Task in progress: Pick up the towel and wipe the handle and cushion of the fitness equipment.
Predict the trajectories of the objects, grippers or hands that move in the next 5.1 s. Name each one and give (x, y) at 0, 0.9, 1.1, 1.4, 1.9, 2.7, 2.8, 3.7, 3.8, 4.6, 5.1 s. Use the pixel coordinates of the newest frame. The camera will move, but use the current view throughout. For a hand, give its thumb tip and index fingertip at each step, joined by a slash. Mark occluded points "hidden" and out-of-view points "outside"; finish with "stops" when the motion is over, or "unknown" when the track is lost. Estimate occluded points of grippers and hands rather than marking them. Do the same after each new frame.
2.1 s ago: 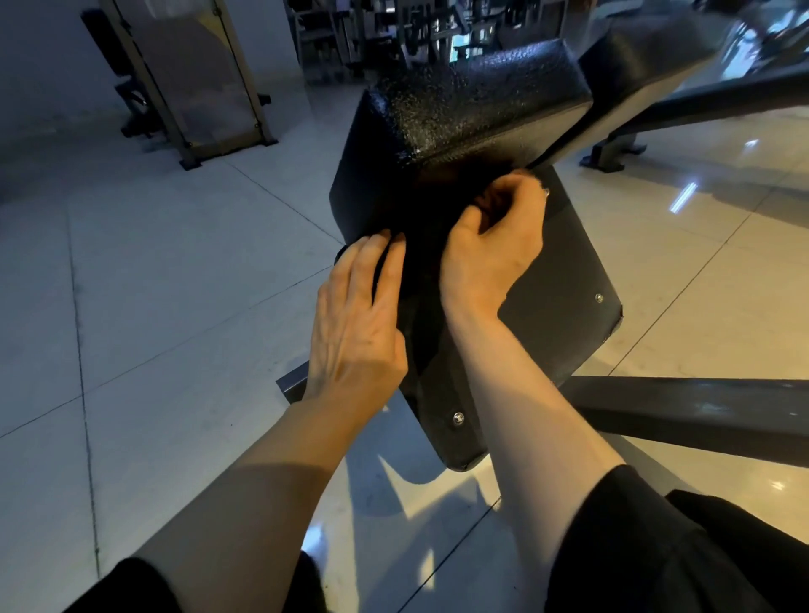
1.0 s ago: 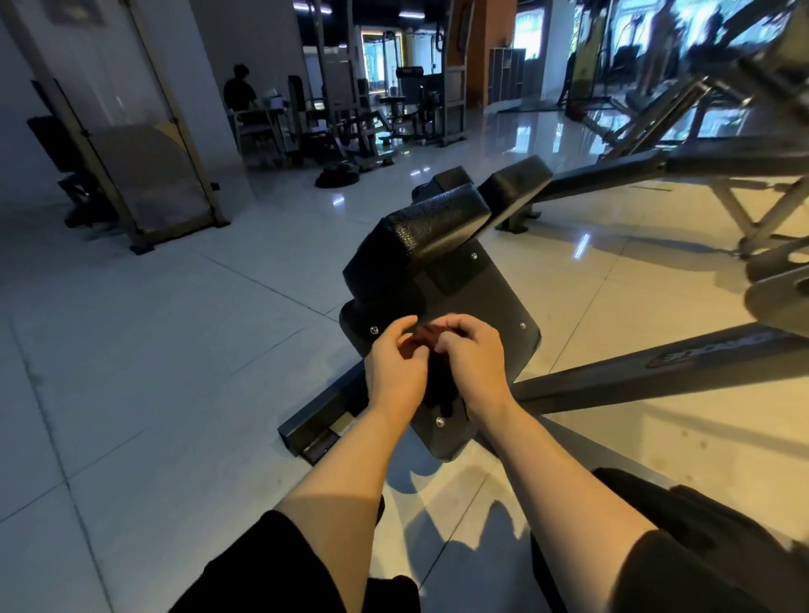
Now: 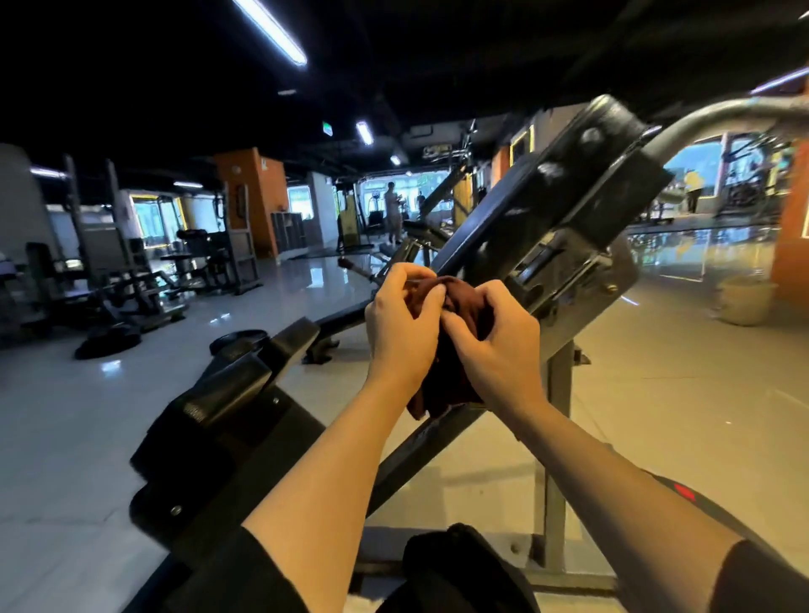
dark reddish-brown towel: (446, 335) (552, 182) (564, 161) (576, 159) (569, 163) (562, 190) (558, 196) (555, 196) (562, 194) (598, 181) (583, 180)
left hand: (439, 283)/(436, 273) (521, 163)/(523, 136) (518, 180)/(525, 144) (506, 199)/(518, 157) (505, 207)/(523, 159) (520, 179)/(526, 172) (521, 191)/(527, 179) (534, 180)/(532, 159) (534, 186)/(534, 161) (590, 183)/(603, 141) (593, 161)/(608, 131)
right hand: (443, 306)/(456, 306) (550, 149)/(584, 122) (539, 203)/(576, 155) (547, 201)/(590, 153) (561, 177)/(598, 148) (569, 165)/(593, 151) (571, 176)/(588, 159) (575, 158)/(587, 172) (576, 158)/(586, 171) (632, 149)/(654, 146) (615, 166)/(620, 165)

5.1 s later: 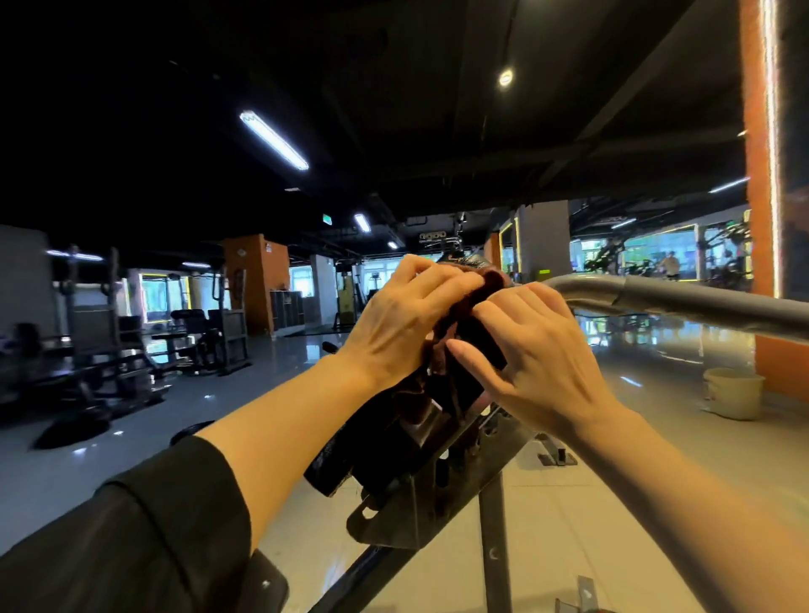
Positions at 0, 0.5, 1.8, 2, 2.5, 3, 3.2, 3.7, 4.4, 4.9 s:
dark reddish-brown towel: (449, 335) (459, 334) (414, 385) (424, 387) (408, 377) (409, 382) (415, 376) (386, 351) (464, 344) (476, 328)
left hand: (455, 318)/(469, 289) (469, 326)/(477, 297) (414, 390)/(444, 335) (428, 356)/(443, 341) (405, 355)/(418, 345) (414, 345)/(427, 327) (406, 380)/(415, 359) (384, 342)/(394, 309) (463, 317)/(487, 296) (465, 317)/(492, 286)
right hand: (454, 336)/(475, 326) (465, 338)/(485, 327) (452, 331)/(478, 336) (450, 332)/(478, 337) (449, 327)/(480, 338) (427, 348)/(460, 347) (418, 371)/(445, 358) (375, 359)/(385, 299) (430, 385)/(452, 298) (421, 381)/(445, 336)

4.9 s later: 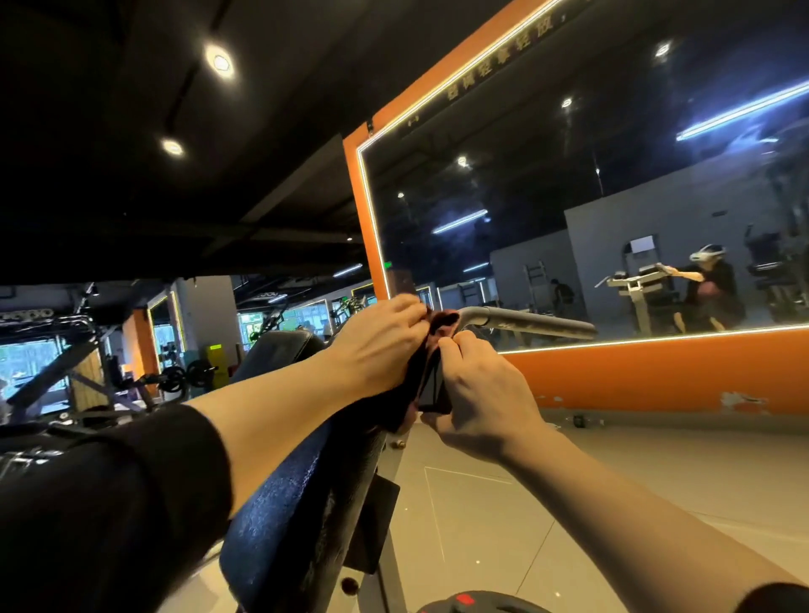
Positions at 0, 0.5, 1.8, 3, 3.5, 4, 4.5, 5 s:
dark reddish-brown towel: (423, 356) (418, 363) (399, 423) (388, 454) (381, 418) (334, 525) (327, 552) (312, 559)
left hand: (417, 348)/(425, 322) (411, 350)/(419, 326) (382, 424)/(399, 391) (386, 432)/(389, 421) (352, 436)/(356, 411) (259, 578)/(263, 538) (253, 608)/(264, 563) (245, 607)/(262, 565)
right hand: (412, 410)/(429, 361) (407, 410)/(434, 363) (412, 405)/(434, 361) (414, 407)/(436, 354) (347, 477)/(362, 393) (307, 547)/(338, 468) (298, 586)/(323, 508) (277, 601)/(303, 519)

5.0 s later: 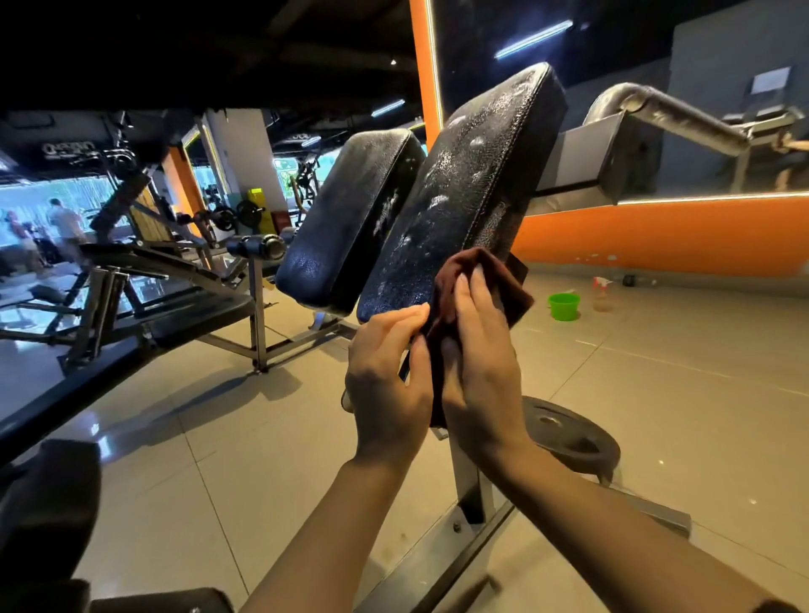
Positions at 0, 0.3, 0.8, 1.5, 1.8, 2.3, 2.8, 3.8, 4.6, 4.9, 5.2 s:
dark reddish-brown towel: (470, 303) (511, 233) (505, 243) (473, 326) (502, 257) (507, 254) (485, 288) (479, 288) (482, 279) (493, 286) (509, 244)
right hand: (443, 328)/(457, 275) (502, 223)/(519, 178) (496, 230)/(513, 184) (453, 325)/(471, 273) (490, 252)/(510, 207) (482, 263)/(502, 215) (466, 286)/(485, 238) (464, 283)/(478, 230) (466, 268)/(478, 212) (470, 285)/(487, 231) (495, 230)/(518, 181)

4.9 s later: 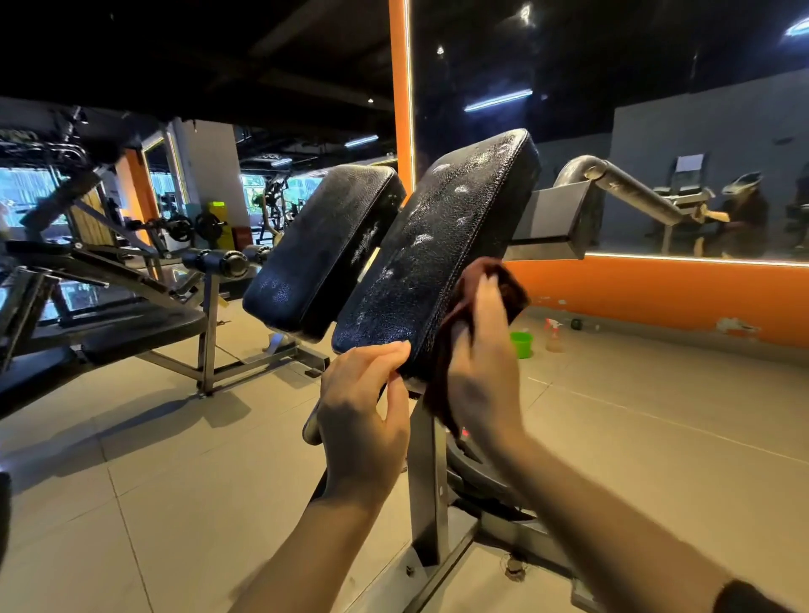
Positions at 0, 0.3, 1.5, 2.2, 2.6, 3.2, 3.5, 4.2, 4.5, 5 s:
dark reddish-brown towel: (473, 326) (488, 287) (466, 350) (452, 381) (454, 379) (458, 352) (506, 343) (499, 279) (470, 338) (463, 335)
left hand: (390, 370)/(401, 343) (392, 374)/(400, 342) (395, 409)/(401, 352) (395, 412)/(399, 355) (395, 414)/(400, 353) (390, 412)/(397, 355) (388, 390)/(398, 343) (403, 373)/(415, 326) stops
right hand: (452, 323)/(469, 274) (476, 273)/(498, 230) (446, 341)/(467, 293) (434, 383)/(455, 328) (436, 384)/(452, 331) (448, 350)/(459, 303) (531, 311)/(540, 281) (487, 270)/(503, 237) (452, 326)/(469, 283) (451, 319)/(467, 275)

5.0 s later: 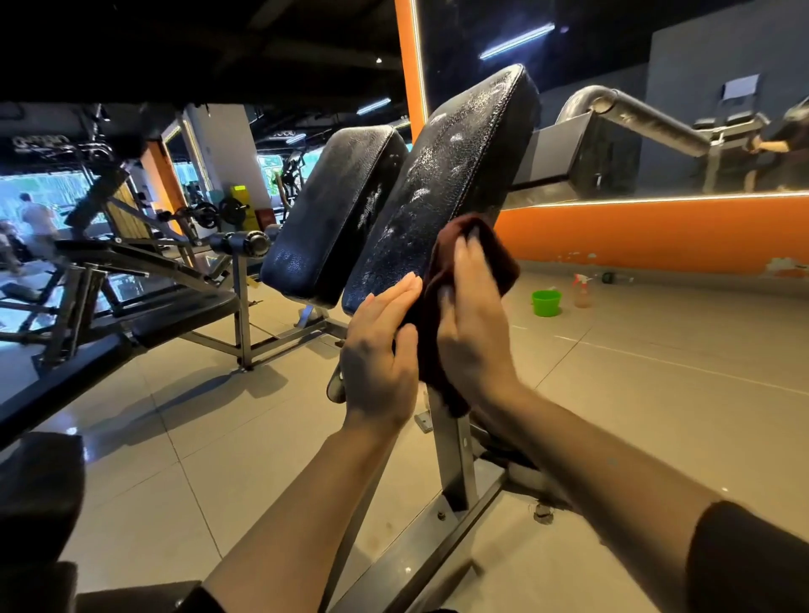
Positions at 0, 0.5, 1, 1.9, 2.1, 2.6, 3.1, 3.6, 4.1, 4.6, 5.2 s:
dark reddish-brown towel: (463, 284) (467, 278) (470, 265) (441, 331) (468, 266) (467, 263) (497, 183) (513, 139) (482, 238) (470, 277) (501, 237)
left hand: (402, 319)/(411, 277) (406, 320)/(415, 280) (401, 309)/(420, 274) (379, 345)/(382, 287) (375, 355)/(379, 304) (380, 337)/(382, 291) (436, 223)/(440, 188) (456, 195)/(465, 164) (401, 273)/(404, 236) (387, 332)/(392, 291) (407, 316)/(408, 277)
right hand: (449, 269)/(463, 224) (454, 268)/(464, 225) (460, 250)/(467, 204) (423, 348)/(429, 297) (449, 261)/(460, 220) (438, 270)/(452, 224) (484, 170)/(506, 136) (505, 115)/(521, 92) (460, 235)/(477, 191) (454, 273)/(462, 234) (477, 232)/(494, 205)

